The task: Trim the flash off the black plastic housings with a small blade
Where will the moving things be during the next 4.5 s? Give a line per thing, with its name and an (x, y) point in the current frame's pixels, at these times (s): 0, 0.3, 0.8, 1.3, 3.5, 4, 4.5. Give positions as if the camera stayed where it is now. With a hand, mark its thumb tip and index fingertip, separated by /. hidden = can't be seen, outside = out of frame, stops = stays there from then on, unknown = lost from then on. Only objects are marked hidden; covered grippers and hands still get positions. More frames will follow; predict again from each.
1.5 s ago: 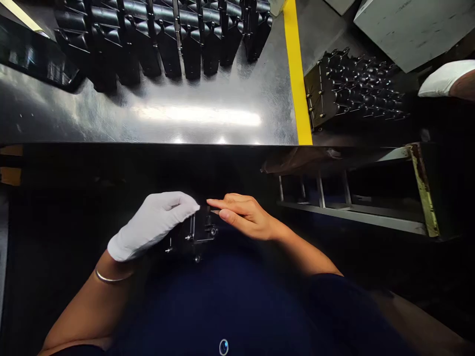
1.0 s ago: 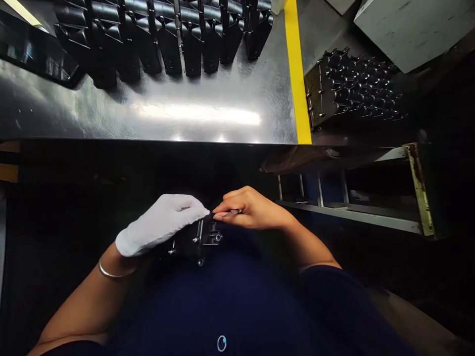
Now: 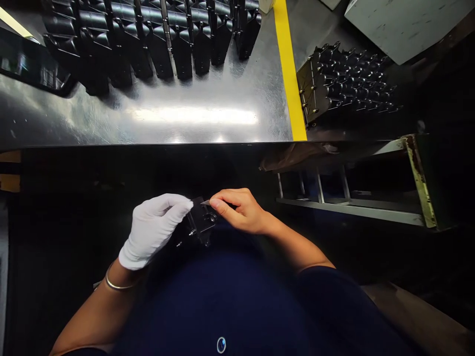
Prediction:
black plastic housing: (196, 223) (197, 223) (196, 231) (195, 224) (188, 214) (191, 217) (191, 219)
small trimming blade: (211, 202) (211, 202) (216, 218) (211, 210) (226, 195) stops
left hand: (190, 202)/(190, 208) (191, 202)/(190, 208) (191, 205)/(188, 210) (190, 201)/(188, 206) (182, 178)/(182, 199) (186, 182)/(187, 200) (187, 182)/(188, 203)
right hand: (211, 203)/(208, 211) (212, 204)/(209, 211) (216, 216)/(214, 223) (214, 212)/(211, 217) (217, 196)/(216, 203) (215, 193)/(214, 196) (213, 197)/(211, 200)

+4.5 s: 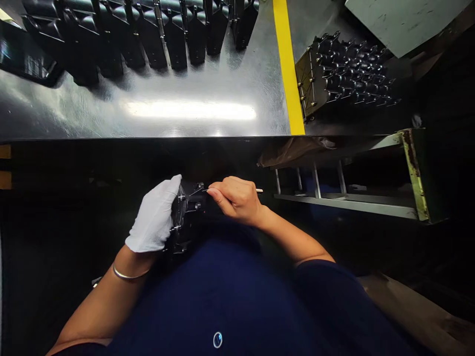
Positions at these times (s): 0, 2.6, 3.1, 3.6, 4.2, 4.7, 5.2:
black plastic housing: (188, 214) (253, 5) (245, 15) (251, 8) stops
black plastic housing: (307, 83) (307, 83) (307, 83) (304, 94) (179, 164) (189, 170) (191, 169)
small trimming blade: (224, 190) hidden hidden hidden (235, 129) (207, 127) (225, 123)
right hand: (210, 191)/(208, 194) outside outside (323, 93)/(330, 87) (215, 120)/(213, 123) (195, 121)/(203, 129) (197, 118)/(207, 127)

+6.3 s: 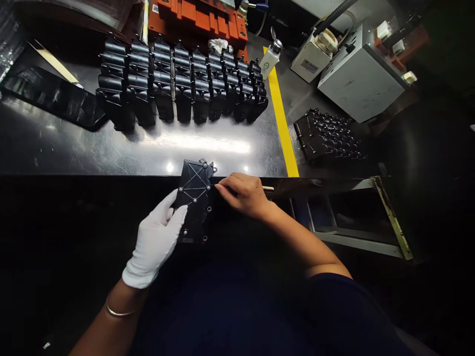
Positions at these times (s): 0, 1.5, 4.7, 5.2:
black plastic housing: (195, 200) (195, 199) (118, 235) (114, 230)
small trimming blade: (239, 187) (234, 196) (197, 224) (191, 222)
left hand: (189, 207)/(179, 189) (188, 205)/(180, 188) (177, 215)/(142, 205) unknown
right hand: (217, 184)/(220, 189) (217, 192)/(216, 197) (195, 226)/(194, 227) (192, 222)/(193, 226)

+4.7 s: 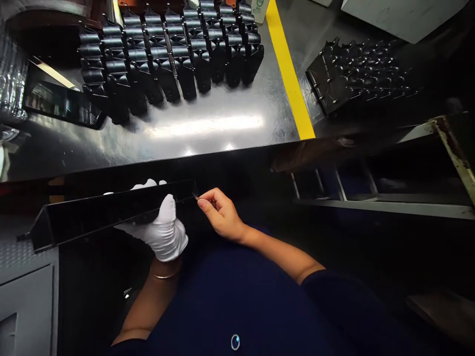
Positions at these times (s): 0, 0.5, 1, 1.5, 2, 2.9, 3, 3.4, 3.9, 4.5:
black plastic housing: (122, 211) (116, 206) (108, 202) (123, 201) (173, 195) (184, 238) (185, 239) (185, 260) (196, 231) (197, 223)
small trimming blade: (200, 200) (198, 200) (209, 207) (218, 191) (222, 217) (238, 179) (241, 179) (241, 181) (226, 175) (228, 175)
right hand: (197, 202)/(199, 204) (197, 199)/(201, 204) (200, 212)/(202, 208) (206, 194)/(207, 193) (212, 230)/(210, 225) (227, 194)/(227, 192) (228, 195)/(228, 191) (229, 205)/(227, 198) (218, 178)/(214, 183) (226, 178)/(222, 186)

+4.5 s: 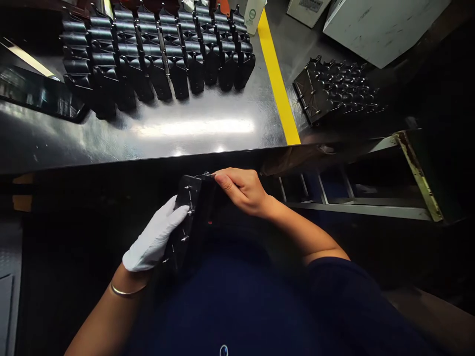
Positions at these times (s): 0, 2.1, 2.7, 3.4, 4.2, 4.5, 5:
black plastic housing: (186, 223) (197, 227) (189, 223) (191, 220) (190, 193) (169, 199) (177, 205)
small trimming blade: (218, 175) (236, 202) (229, 195) (232, 195) (230, 189) (215, 208) (210, 194)
left hand: (190, 204)/(194, 193) (196, 230)/(194, 214) (188, 226)/(194, 214) (196, 222)/(199, 213) (143, 198)/(111, 188) (168, 200)/(171, 188) (174, 204)/(180, 190)
right hand: (216, 179)/(212, 186) (222, 222)/(248, 216) (204, 238)/(222, 212) (206, 233)/(228, 209) (208, 189)/(220, 196) (198, 194)/(199, 192) (204, 195)/(207, 195)

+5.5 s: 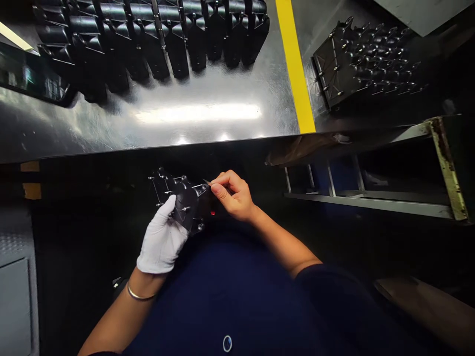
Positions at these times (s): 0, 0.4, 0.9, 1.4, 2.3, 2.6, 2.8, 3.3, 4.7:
black plastic housing: (180, 200) (179, 201) (171, 205) (176, 205) (185, 194) (189, 191) (171, 183) (176, 194) (183, 209)
small trimming blade: (215, 187) (215, 188) (225, 215) (224, 213) (245, 176) (255, 172) (234, 185) (229, 182) (221, 187)
left hand: (174, 199)/(181, 184) (175, 198)/(183, 184) (177, 219)/(181, 193) (179, 208)/(186, 197) unknown
right hand: (212, 187)/(213, 188) (210, 192)/(210, 193) (214, 236)/(222, 225) (209, 241)/(229, 219) (223, 194)/(222, 154) (233, 185)/(229, 165) (214, 194)/(217, 173) (211, 181)/(213, 188) (211, 193)/(214, 198)

